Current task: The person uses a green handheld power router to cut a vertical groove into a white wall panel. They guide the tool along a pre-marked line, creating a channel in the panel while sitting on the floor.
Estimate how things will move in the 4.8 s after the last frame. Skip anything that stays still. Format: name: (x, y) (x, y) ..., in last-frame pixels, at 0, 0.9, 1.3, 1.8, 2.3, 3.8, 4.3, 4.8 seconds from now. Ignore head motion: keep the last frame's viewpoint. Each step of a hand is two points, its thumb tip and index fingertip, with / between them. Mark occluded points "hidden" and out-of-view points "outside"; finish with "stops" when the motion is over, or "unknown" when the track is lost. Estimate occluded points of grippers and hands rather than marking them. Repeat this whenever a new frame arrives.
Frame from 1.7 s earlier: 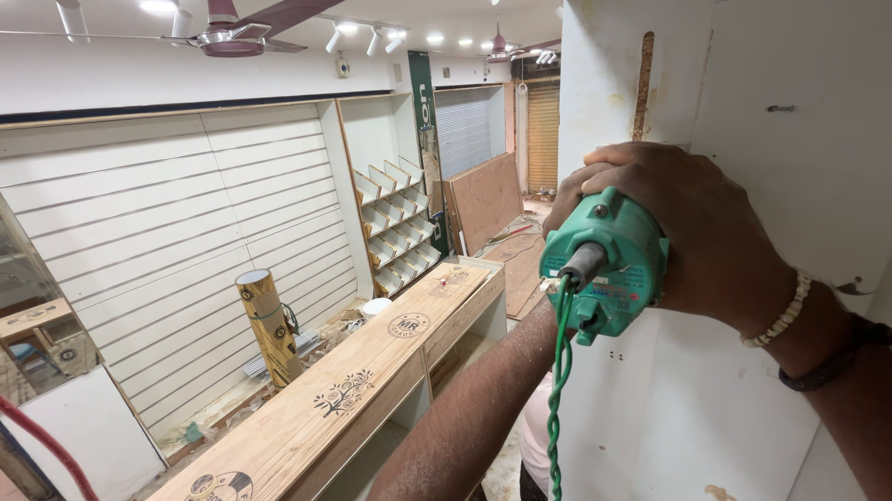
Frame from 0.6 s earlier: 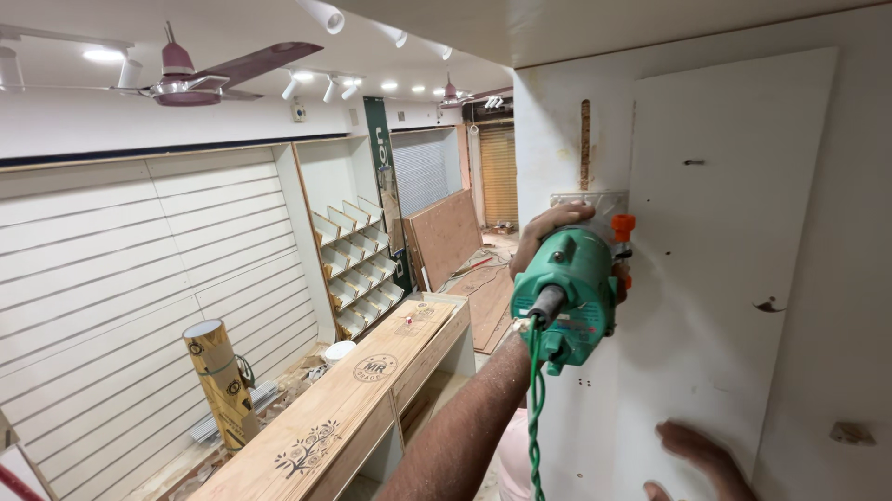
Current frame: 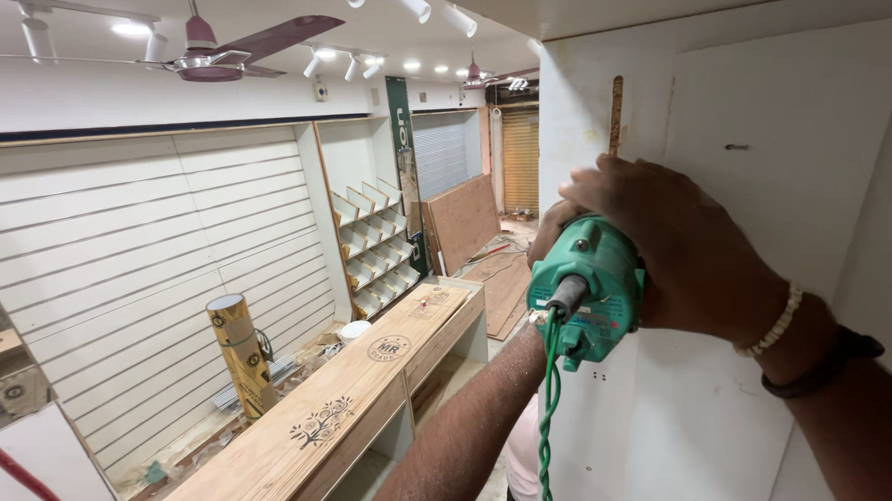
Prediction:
green handheld power router: (591, 278) (588, 296) (589, 307) (593, 322) (594, 328) (576, 330) (591, 344) (605, 356)
left hand: (657, 259)/(616, 198) (642, 323)/(625, 266) (643, 324)/(626, 270) (651, 333)/(628, 280) (654, 341)/(630, 287) (638, 321)/(595, 264) (645, 328)/(604, 280) (632, 322)/(603, 283)
right hand: (578, 317)/(568, 195) (572, 328)/(562, 238) (574, 333)/(561, 247) (579, 344)/(564, 258) (575, 352)/(562, 264) (540, 349)/(563, 270) (551, 350)/(578, 287) (563, 362)/(586, 303)

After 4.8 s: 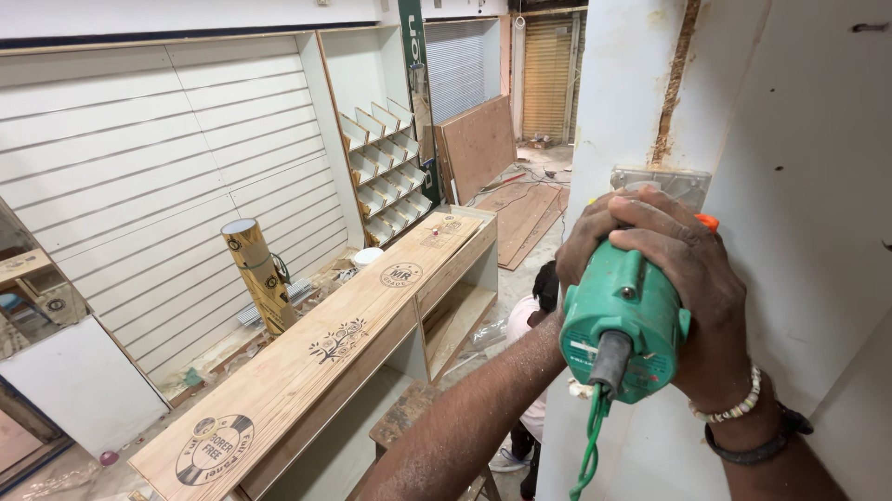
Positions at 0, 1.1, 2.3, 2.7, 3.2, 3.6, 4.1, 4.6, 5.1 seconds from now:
green handheld power router: (630, 298) (625, 328) (621, 340) (618, 338) (614, 351) (610, 348) (613, 335) (610, 358) (613, 370)
left hand: (664, 259)/(634, 214) (645, 289)/(625, 249) (643, 329)/(621, 256) (589, 281)/(605, 290) (638, 295)/(640, 347) (622, 250)/(644, 289) (621, 234)/(648, 264) (619, 262)/(648, 283) (621, 275)/(647, 295)
right hand: (581, 304)/(616, 238) (578, 337)/(611, 277) (580, 348)/(607, 293) (585, 345)/(607, 297) (586, 331)/(600, 299) (584, 331)/(598, 297) (577, 316)/(598, 281) (576, 336)/(594, 307) (577, 349)/(597, 323)

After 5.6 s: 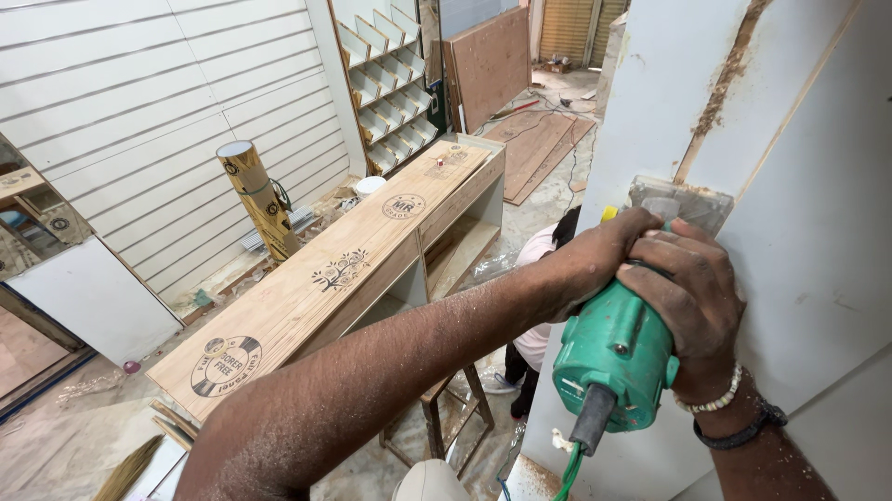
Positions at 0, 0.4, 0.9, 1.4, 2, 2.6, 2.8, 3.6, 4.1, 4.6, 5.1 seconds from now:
green handheld power router: (633, 317) (626, 324) (626, 326) (621, 333) (596, 446) (584, 477) (582, 462) (613, 401) (621, 345) (625, 332) (624, 321)
left hand: (647, 221)/(672, 242) (644, 225)/(666, 253) (642, 230)/(662, 252) (640, 240)/(663, 264) (599, 400)/(609, 377) (571, 445)/(591, 439) (573, 450)/(584, 436) (629, 473)/(607, 330) (631, 399)/(620, 283) (635, 371)/(630, 285) (635, 326)/(646, 302)
right hand: (599, 298)/(623, 270) (594, 310)/(620, 274) (595, 317)/(620, 280) (593, 325)/(617, 290) (578, 445)/(580, 446) (570, 495)/outside (563, 474)/(549, 483) (584, 430)/(581, 411) (589, 363)/(590, 346) (589, 348)/(597, 323) (593, 321)/(604, 288)

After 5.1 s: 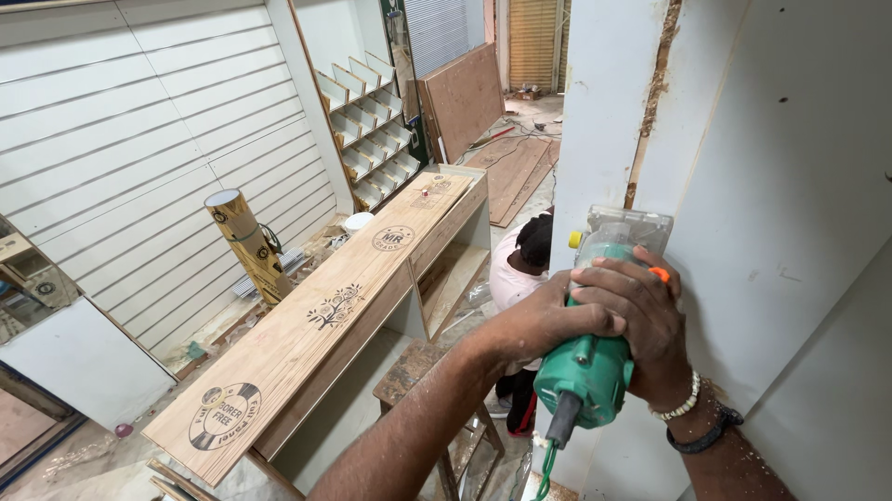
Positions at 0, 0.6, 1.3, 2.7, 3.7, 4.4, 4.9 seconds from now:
green handheld power router: (601, 320) (608, 292) (613, 263) (603, 341) outside (558, 494) (584, 499)
left hand: (610, 324)/(621, 302) (622, 269)/(628, 273) (640, 227)/(642, 249) (627, 334)/(635, 335) outside/(548, 465) outside/(544, 444) outside/(582, 431)
right hand: (572, 323)/(578, 291) (568, 289)/(591, 244) (577, 252)/(595, 208) (576, 334)/(582, 304) outside outside outside

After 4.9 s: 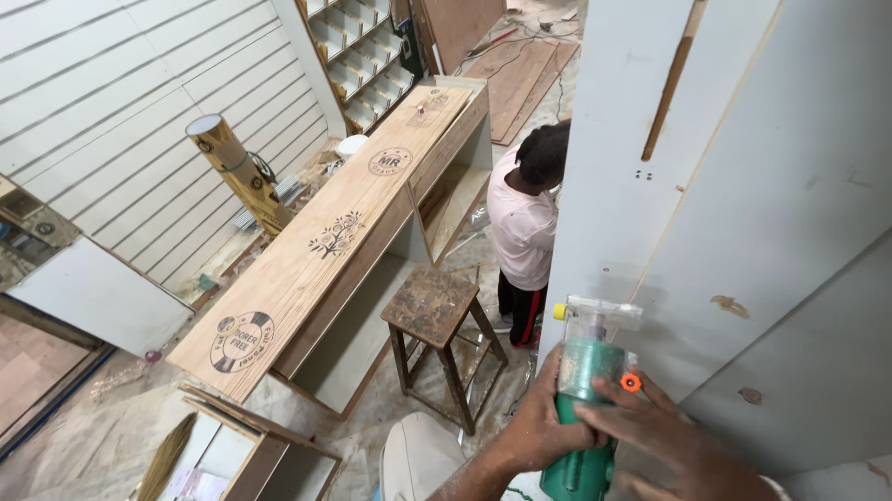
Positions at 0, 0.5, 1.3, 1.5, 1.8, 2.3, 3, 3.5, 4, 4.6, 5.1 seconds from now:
green handheld power router: (587, 404) (618, 325) (614, 247) (609, 247) (630, 238) (647, 237) (643, 256) (637, 260) (629, 262) stops
left hand: (602, 440)/(586, 342) (644, 332)/(606, 252) (645, 206)/(632, 212) (640, 199)/(618, 206) (659, 187)/(635, 210) (689, 192)/(659, 219) (714, 261)/(646, 245) (708, 264)/(601, 213) (686, 277)/(605, 205) (676, 281)/(611, 243) (674, 283)/(604, 240)
right hand: (628, 461)/(614, 406) (657, 298)/(599, 285) (661, 200)/(609, 194) (658, 199)/(598, 197) (680, 245)/(590, 227) (695, 247)/(589, 236) (656, 268)/(591, 248) (655, 274)/(597, 252) (643, 278)/(596, 257) (651, 280)/(598, 261) (654, 283)/(599, 260)

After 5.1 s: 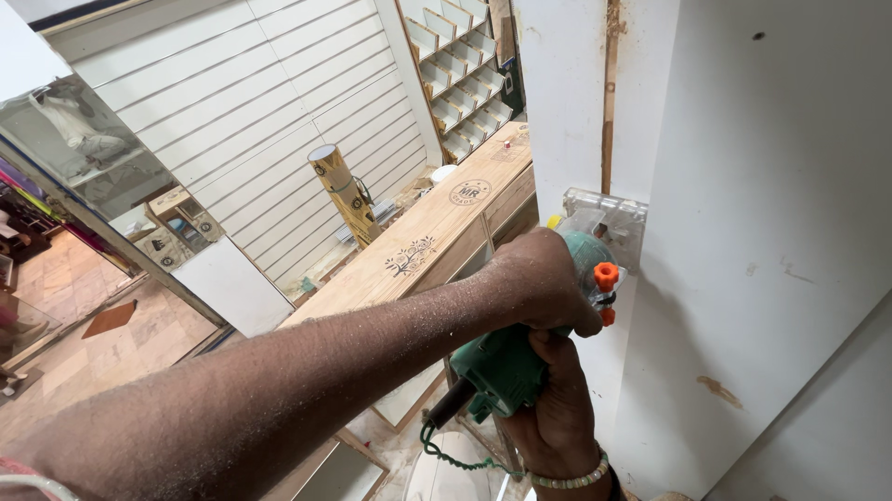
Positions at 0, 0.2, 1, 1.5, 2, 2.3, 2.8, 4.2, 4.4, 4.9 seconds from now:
green handheld power router: (544, 306) (543, 306) (545, 320) (549, 332) (556, 336) (561, 339) (566, 345) (573, 352) (574, 357) (573, 365)
left hand: (584, 335)/(539, 285) (582, 337)/(539, 287) (588, 352)/(542, 302) (593, 358)/(540, 296) (595, 364)/(540, 300) (593, 367)/(547, 312) (598, 374)/(549, 313) (601, 382)/(551, 321) (602, 384)/(552, 323) (620, 382)/(553, 332)
right hand: (547, 329)/(517, 301) (545, 329)/(516, 303) (545, 347)/(523, 323) (548, 358)/(525, 331) (556, 361)/(539, 336) (560, 367)/(542, 342) (566, 376)/(549, 351) (573, 387)/(553, 363) (574, 390)/(555, 362) (582, 390)/(563, 366)

